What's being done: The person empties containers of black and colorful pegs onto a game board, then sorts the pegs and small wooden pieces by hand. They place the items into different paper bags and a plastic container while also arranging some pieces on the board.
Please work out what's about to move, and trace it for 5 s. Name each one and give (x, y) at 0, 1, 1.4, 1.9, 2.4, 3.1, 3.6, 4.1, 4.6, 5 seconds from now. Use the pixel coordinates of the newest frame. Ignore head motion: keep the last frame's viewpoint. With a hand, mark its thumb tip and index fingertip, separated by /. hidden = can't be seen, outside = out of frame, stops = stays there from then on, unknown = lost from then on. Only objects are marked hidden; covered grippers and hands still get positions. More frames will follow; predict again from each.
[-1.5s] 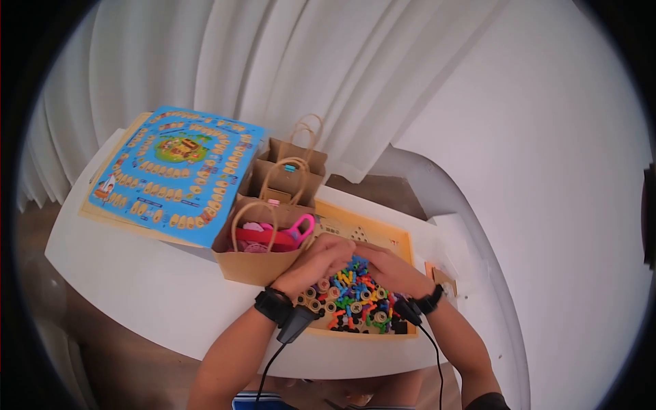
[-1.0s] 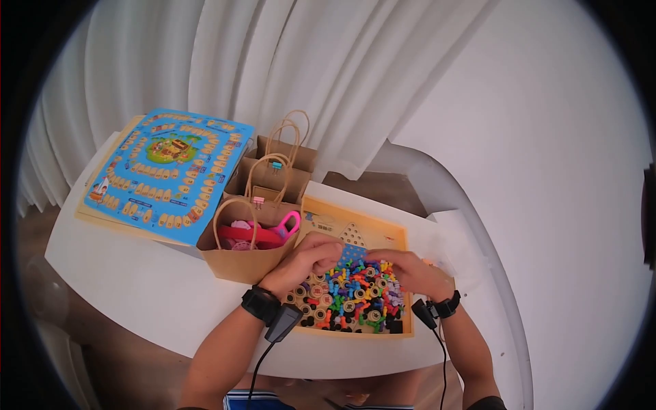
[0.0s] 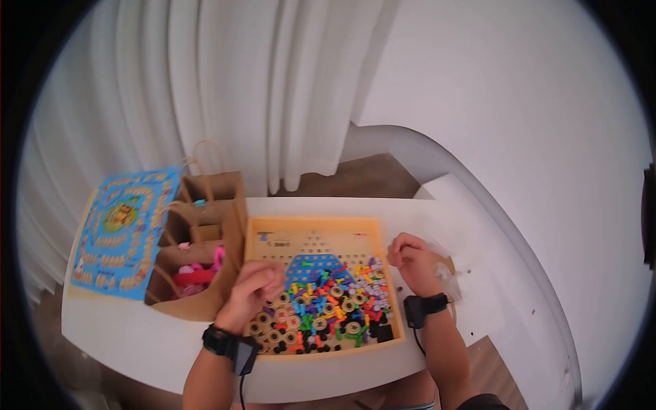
clear plastic box with hinged lid: (430, 241) (430, 241) (430, 241) (430, 241) (435, 241) (399, 237) (356, 295) (345, 268) (314, 231) (278, 227)
left hand: (272, 270)/(262, 290) (270, 272)/(258, 289) (268, 274)/(257, 288) (271, 272)/(257, 287) (275, 274)/(259, 287) (279, 270)/(274, 279) (314, 289)/(316, 259) (305, 300)/(315, 275) (267, 266)/(260, 274) (257, 274)/(252, 285)
right hand: (399, 255)/(398, 253) (445, 243)/(444, 233) (428, 247)/(436, 228) (426, 249)/(447, 228) (423, 246)/(444, 234) (408, 263)/(418, 220) (373, 323)/(365, 263) (377, 285)/(373, 252) (331, 210)/(328, 207) (301, 211)/(296, 203)

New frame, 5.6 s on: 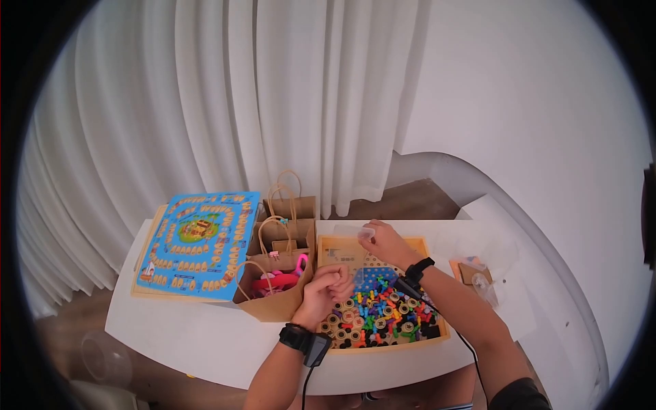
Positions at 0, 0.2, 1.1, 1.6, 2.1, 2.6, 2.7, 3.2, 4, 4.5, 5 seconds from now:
clear plastic box with hinged lid: (346, 249) (346, 248) (351, 262) (348, 260) (356, 250) (350, 249) stops
left hand: (338, 273)/(331, 286) (338, 274)/(331, 287) (341, 275)/(332, 287) (340, 277)/(332, 287) (348, 276)/(368, 275) (349, 276)/(368, 278) (349, 275)/(364, 278) (348, 275)/(348, 283) (352, 275)/(347, 284) (364, 283)/(362, 287) (343, 323)/(352, 309)
right hand: (362, 238)/(365, 238) (363, 238)/(368, 233) (368, 273)/(361, 244) (364, 274)/(356, 249) (368, 219)/(368, 229) (364, 226)/(366, 220) (366, 227)/(368, 223) (366, 226)/(369, 224) (451, 253)/(461, 265) (445, 259)/(455, 271) (442, 259)/(451, 272)

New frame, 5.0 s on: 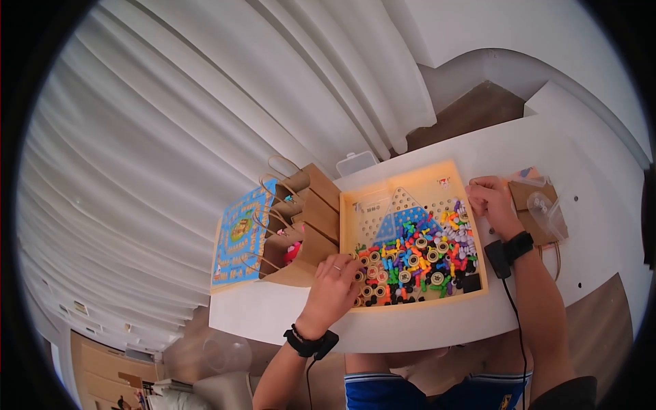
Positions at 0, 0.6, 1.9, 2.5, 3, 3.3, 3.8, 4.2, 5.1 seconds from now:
left hand: (357, 282)/(361, 268) (361, 283)/(361, 270) (355, 273)/(356, 265) (377, 266)/(379, 260) (378, 276)/(379, 267) (375, 278)/(374, 268) (381, 267)/(382, 257) (381, 266)/(382, 257) (367, 213)/(364, 207)
right hand: (468, 187)/(484, 202) (466, 188)/(481, 203) (464, 189)/(471, 204) stops

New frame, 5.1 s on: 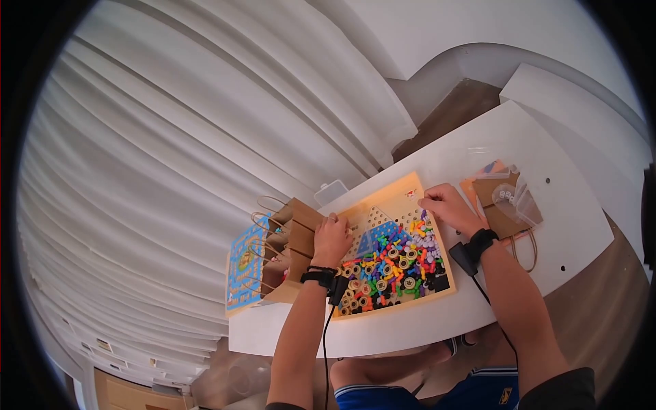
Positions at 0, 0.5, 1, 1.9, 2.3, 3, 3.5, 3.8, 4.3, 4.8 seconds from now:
small stack of round wooden chess pieces: hidden hidden hidden hidden hidden hidden (353, 277) (364, 270) (356, 281) (353, 291)
left hand: (347, 233)/(344, 228) (346, 230)/(336, 219) (344, 231)/(336, 225) (329, 243)/(325, 263) (327, 257)/(323, 273) stops
right hand: (420, 202)/(435, 211) (420, 202)/(436, 211) (420, 203)/(435, 210) (420, 200)/(434, 211) (421, 200)/(435, 210) (350, 297)/(343, 284) (357, 285)/(352, 272) (368, 277)/(364, 266) (359, 288)/(353, 280) (358, 295)/(349, 290)

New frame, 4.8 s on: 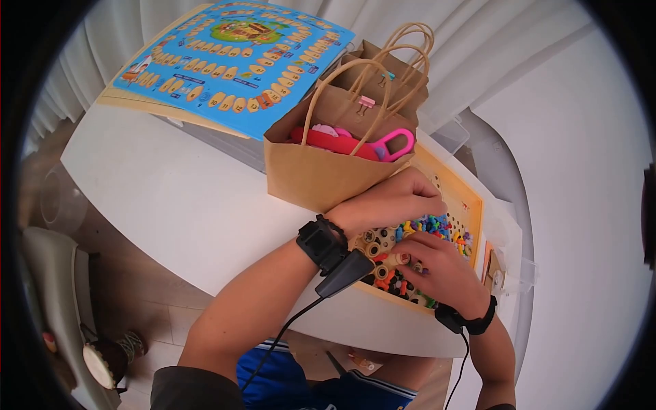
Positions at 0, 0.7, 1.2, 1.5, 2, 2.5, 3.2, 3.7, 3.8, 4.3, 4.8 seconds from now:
small stack of round wooden chess pieces: (401, 259) (418, 260) (422, 263) (424, 264) (430, 264) (433, 266) (447, 227) (418, 177) (410, 177) hidden hidden
right hand: (404, 269)/(398, 254) (418, 268)/(419, 254) (424, 271)/(421, 255) (426, 272)/(424, 257) (432, 273)/(426, 257) (427, 276)/(429, 266) (442, 233)/(446, 223) (419, 186)/(420, 173) (413, 188)/(413, 174) (407, 186)/(414, 171) (408, 181)/(414, 173)

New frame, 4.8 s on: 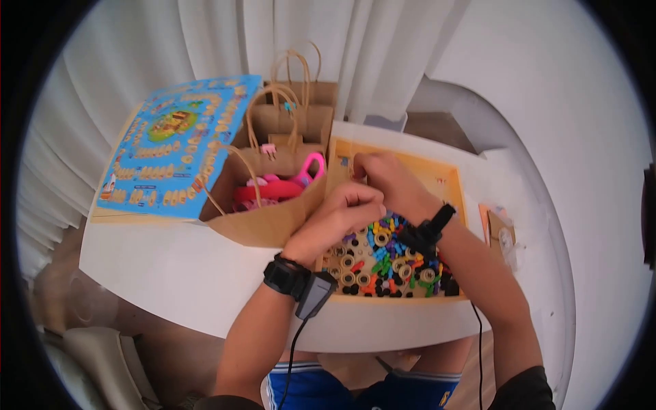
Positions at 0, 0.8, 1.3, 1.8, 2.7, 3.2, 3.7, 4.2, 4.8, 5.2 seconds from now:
left hand: (383, 210)/(360, 223) (382, 215)/(357, 224) (380, 216)/(352, 224) (380, 216)/(353, 227) (378, 213)/(359, 225) (377, 215)/(368, 226) (378, 246)/(362, 255) (299, 278)/(295, 294) (310, 286)/(302, 302) (311, 281)/(304, 299)
right hand: (359, 187)/(363, 176) (501, 200)/(506, 219) (488, 205)/(496, 221) (480, 208)/(490, 226) (471, 201)/(480, 219) (475, 201)/(484, 219) (481, 203)/(489, 222) stops

